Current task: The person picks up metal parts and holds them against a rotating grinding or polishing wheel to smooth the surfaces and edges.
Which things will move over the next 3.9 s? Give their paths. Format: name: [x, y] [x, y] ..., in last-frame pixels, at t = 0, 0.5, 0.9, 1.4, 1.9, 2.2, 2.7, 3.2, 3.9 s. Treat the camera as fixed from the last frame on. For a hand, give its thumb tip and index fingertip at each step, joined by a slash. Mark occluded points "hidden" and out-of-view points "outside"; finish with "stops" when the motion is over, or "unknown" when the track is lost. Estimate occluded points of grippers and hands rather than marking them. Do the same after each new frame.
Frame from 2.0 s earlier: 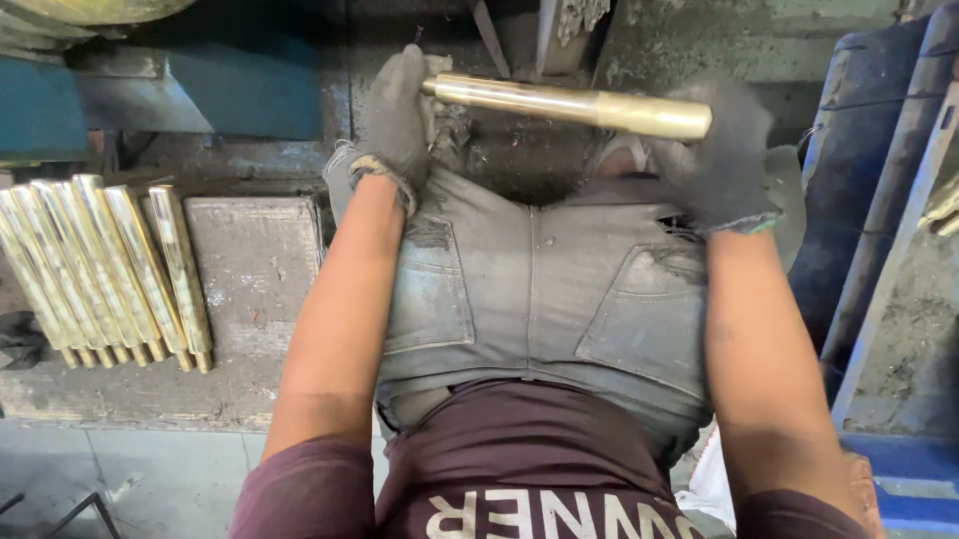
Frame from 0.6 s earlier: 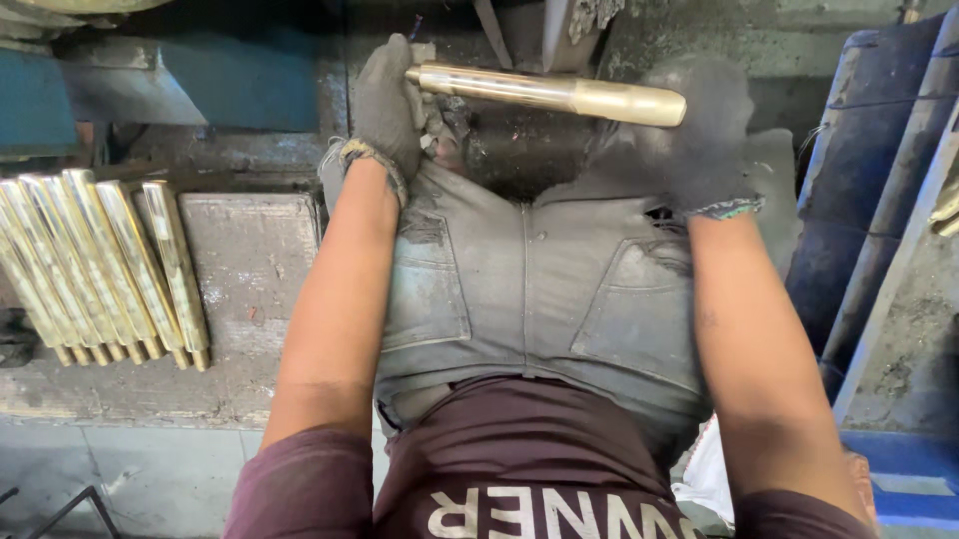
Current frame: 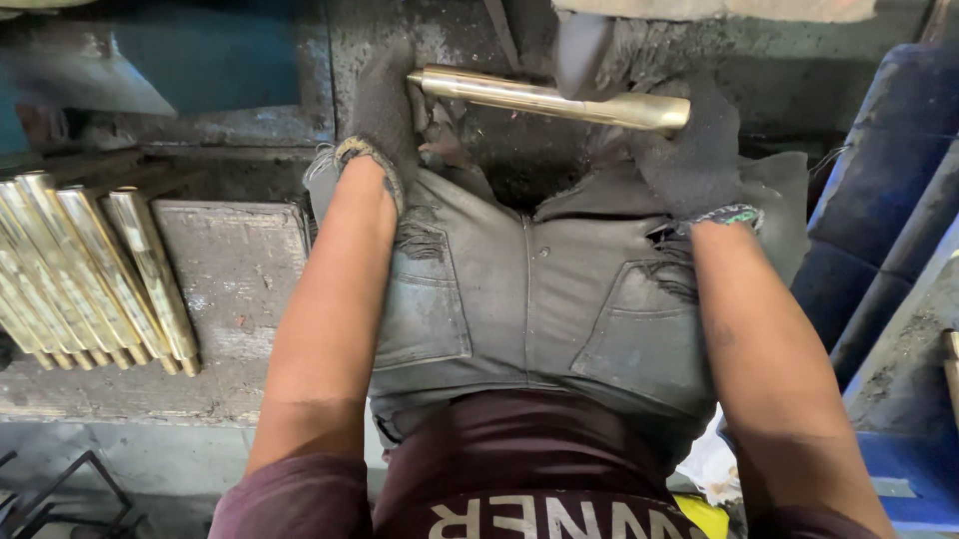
polished brass tube with threaded end: [550, 97] [545, 82] [539, 90] [638, 306] [687, 349] [691, 360] [655, 322] [642, 315] [619, 287]
left hand: [402, 45]/[416, 56] [397, 34]/[413, 46] [375, 29]/[410, 45] [616, 12]/[645, 56] [792, 68]/[770, 75] [839, 68]/[869, 81] [757, 70]/[776, 70] [728, 59]/[765, 73] [668, 55]/[701, 50]
right hand: [629, 132]/[662, 87] [627, 122]/[615, 115] [633, 121]/[621, 107] [585, 417]/[639, 433] [576, 464]/[624, 465] [575, 454]/[619, 464] [578, 430]/[611, 435] [603, 453]/[618, 445] [604, 439]/[608, 419]

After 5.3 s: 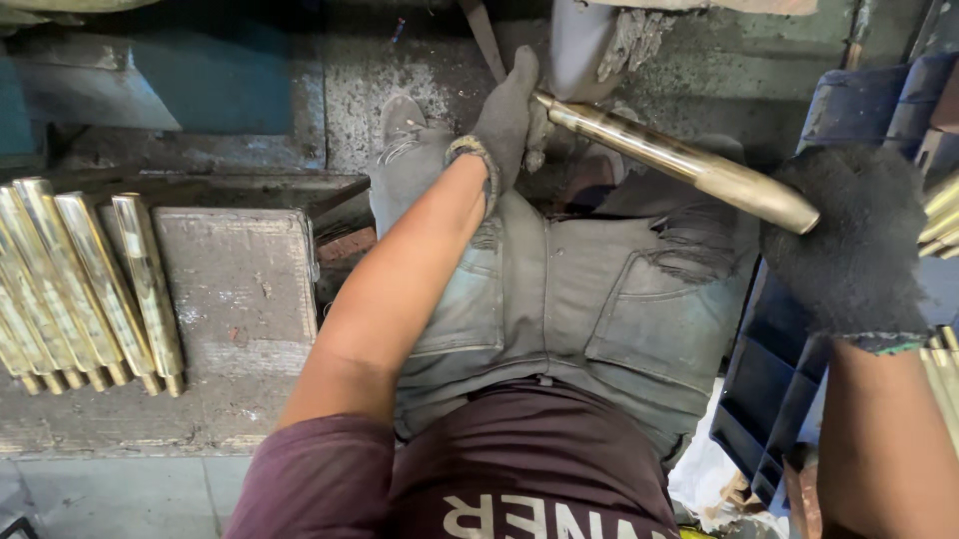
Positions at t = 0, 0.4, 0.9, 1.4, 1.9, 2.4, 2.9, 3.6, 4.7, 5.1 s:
polished brass tube with threaded end: [674, 159] [683, 151] [658, 240] [690, 336] [681, 341] [511, 196] [496, 149] [493, 146] [485, 150] [515, 140]
reddish-brown polishing compound bar: outside outside outside outside outside outside [662, 185] [589, 147] outside outside
left hand: [526, 45]/[542, 110] [529, 43]/[542, 103] [529, 56]/[556, 91] [819, 144]/[842, 168] [776, 179]/[802, 155] [356, 178]/[374, 194] [367, 151]/[382, 170] [373, 145]/[382, 171] [337, 141]/[359, 157] [353, 93]/[384, 118]
right hand: [780, 200]/[778, 193] [739, 218]/[748, 204] [690, 350]/[722, 315] [588, 419]/[627, 422] [627, 414]/[653, 416] [857, 97]/[940, 54] [604, 205]/[635, 150] [541, 154]/[572, 121] [664, 134]/[702, 80] [588, 165]/[600, 141]

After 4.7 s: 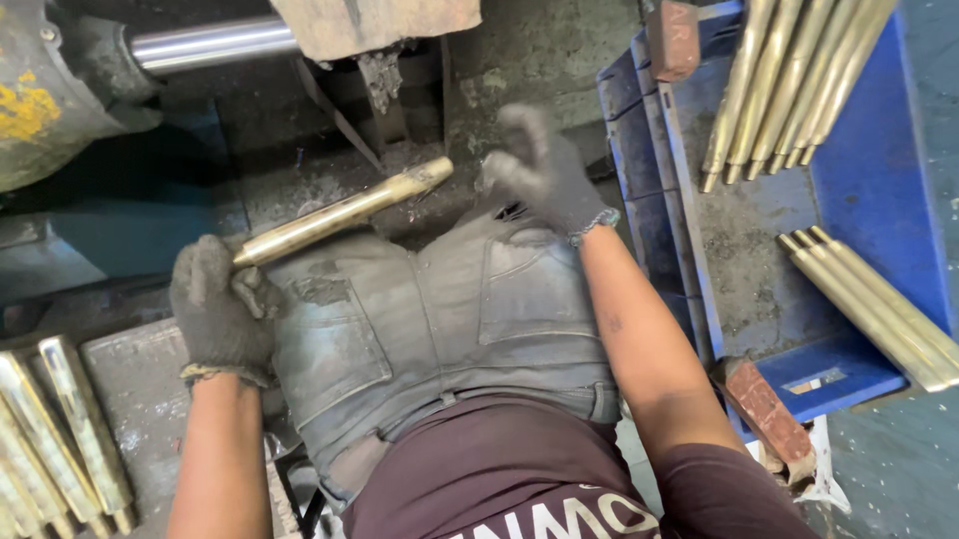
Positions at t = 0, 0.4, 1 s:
polished brass tube with threaded end: [345, 213] [376, 199] [377, 172]
left hand: [206, 238]/[233, 246] [219, 199]/[256, 211] [251, 163]/[275, 170]
right hand: [490, 160]/[505, 112] [453, 202]/[454, 180] [444, 182]/[439, 166]

